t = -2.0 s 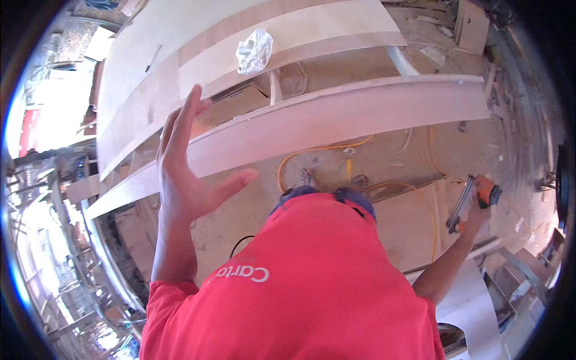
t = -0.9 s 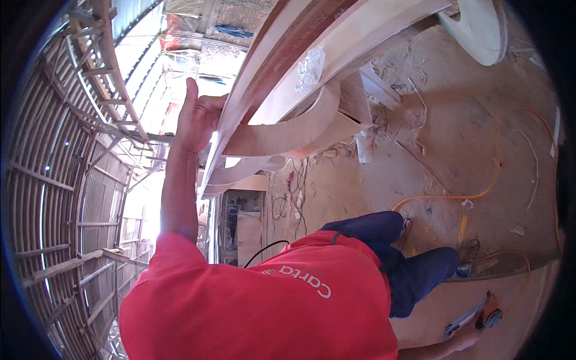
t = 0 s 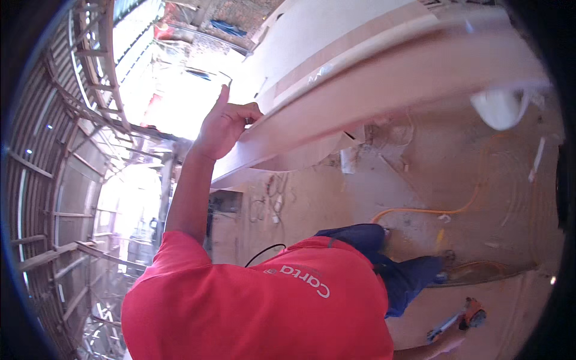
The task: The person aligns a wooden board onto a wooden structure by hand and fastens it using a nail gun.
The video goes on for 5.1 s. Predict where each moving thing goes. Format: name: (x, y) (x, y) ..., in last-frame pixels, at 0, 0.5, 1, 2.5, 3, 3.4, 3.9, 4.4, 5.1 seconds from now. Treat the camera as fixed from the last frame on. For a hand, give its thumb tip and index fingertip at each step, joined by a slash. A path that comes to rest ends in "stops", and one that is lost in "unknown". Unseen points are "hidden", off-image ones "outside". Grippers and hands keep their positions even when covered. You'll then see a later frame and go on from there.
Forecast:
orange pneumatic nail gun: (464, 318) hidden hidden (290, 36) (233, 80) (237, 97) (248, 91) (244, 96) (272, 20)
left hand: (227, 88)/(266, 119) (210, 183)/(219, 191) (222, 168)/(238, 170) (259, 180)/(259, 148) (254, 169)/(256, 142) (255, 167)/(259, 140) (255, 167)/(258, 140) (256, 168)/(259, 142) (231, 182)/(228, 167)

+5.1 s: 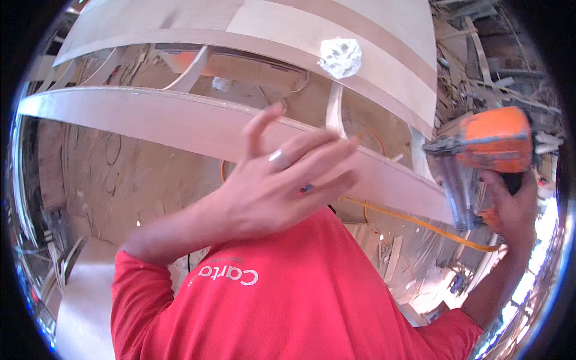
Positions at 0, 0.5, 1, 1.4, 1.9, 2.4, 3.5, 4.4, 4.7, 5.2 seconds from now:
orange pneumatic nail gun: (481, 153) (399, 71) (370, 77) (369, 78) (368, 77) (367, 70) (354, 68) (320, 57) (321, 57) (312, 53)
left hand: (316, 192)/(331, 174) (238, 118)/(238, 119) (242, 104)/(232, 105) (241, 106)/(229, 104) (240, 106)/(227, 104) (217, 105)/(207, 103) (211, 108)/(203, 100) (182, 96)/(188, 94) stops
right hand: (488, 175)/(502, 161) (405, 81)/(402, 64) (370, 89)/(365, 76) (370, 94)/(362, 77) (372, 90)/(366, 76) (362, 79)/(366, 69) (358, 84)/(353, 65) (319, 70)/(319, 55) (319, 69)/(317, 54) (309, 65)/(317, 56)

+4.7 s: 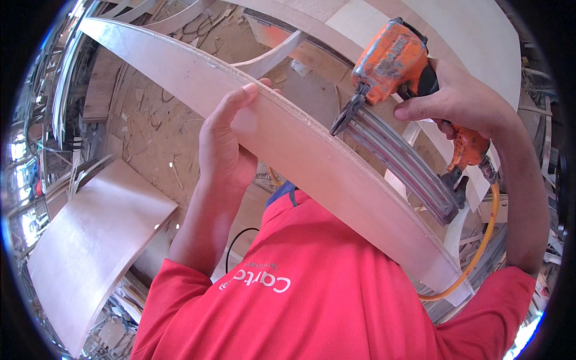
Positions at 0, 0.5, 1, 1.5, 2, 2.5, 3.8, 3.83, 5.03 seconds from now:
orange pneumatic nail gun: (405, 99) (398, 92) (384, 82) (383, 78) (353, 62) (354, 61) (496, 299) (493, 295) (476, 238)
left hand: (251, 86)/(262, 83) (248, 88)/(259, 85) (241, 84)/(249, 83) (221, 93)/(235, 90) (163, 107)/(162, 93) (182, 98)/(170, 79) (154, 115)/(139, 100) (178, 128)/(156, 112) (403, 308)/(385, 292)
right hand: (399, 114)/(402, 92) (391, 106)/(401, 94) (375, 94)/(389, 84) (373, 86)/(384, 77) (337, 67)/(362, 64) (340, 69)/(360, 63) (495, 300)/(495, 301) (493, 296)/(493, 297) (474, 244)/(478, 234)

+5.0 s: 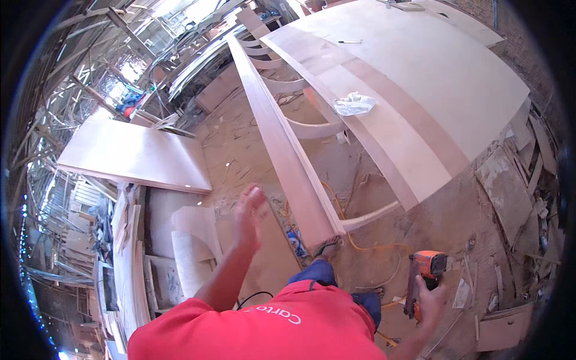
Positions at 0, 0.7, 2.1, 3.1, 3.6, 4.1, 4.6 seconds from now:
orange pneumatic nail gun: (425, 274) (412, 348) (338, 321) (417, 231) (411, 204) (403, 220) (404, 216)
left hand: (253, 192)/(254, 186) (277, 316)/(272, 311) (326, 328)/(326, 319) (326, 263)/(308, 254) (330, 229)/(311, 223) (338, 225)/(311, 220) (339, 228)/(308, 223)
right hand: (419, 279)/(431, 273) (411, 343)/(415, 342) (492, 263)/(493, 253) (421, 254)/(416, 243) (414, 221)/(410, 210) (403, 240)/(399, 222) (402, 238)/(398, 222)

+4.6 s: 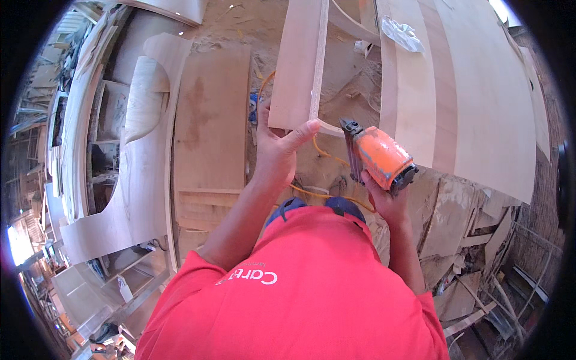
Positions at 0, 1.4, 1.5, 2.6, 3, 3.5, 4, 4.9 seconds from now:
orange pneumatic nail gun: (378, 159) (368, 132) (367, 131) (360, 134) (360, 134) stops
left hand: (316, 124)/(286, 98) (310, 120)/(280, 97) (309, 121)/(280, 97) (303, 121)/(275, 95) (302, 123)/(274, 97) stops
right hand: (362, 177)/(369, 160) (373, 140)/(361, 138) (373, 139)/(362, 138) (363, 142)/(354, 144) (361, 142)/(354, 144) (362, 143)/(354, 141) (362, 145)/(359, 143) (363, 144)/(354, 141)

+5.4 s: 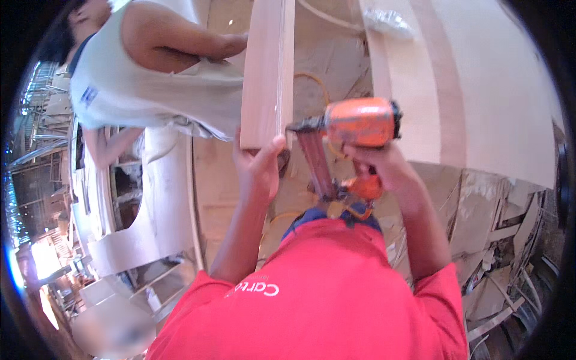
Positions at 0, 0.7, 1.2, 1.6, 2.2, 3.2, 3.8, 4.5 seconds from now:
orange pneumatic nail gun: (349, 135) (412, 157) (408, 168) (418, 188) (416, 192) (482, 140) (455, 100) (447, 105)
left hand: (279, 141)/(254, 119) (292, 132)/(275, 109) (146, 95)/(131, 85) (111, 92)/(94, 87) (110, 159)/(112, 150) unknown
right hand: (345, 151)/(342, 147) (405, 159)/(406, 162) (396, 168)/(400, 173) (409, 184)/(411, 190) (409, 193)/(410, 203) (469, 155)/(472, 172) (463, 133)/(466, 141) (442, 130)/(446, 137)

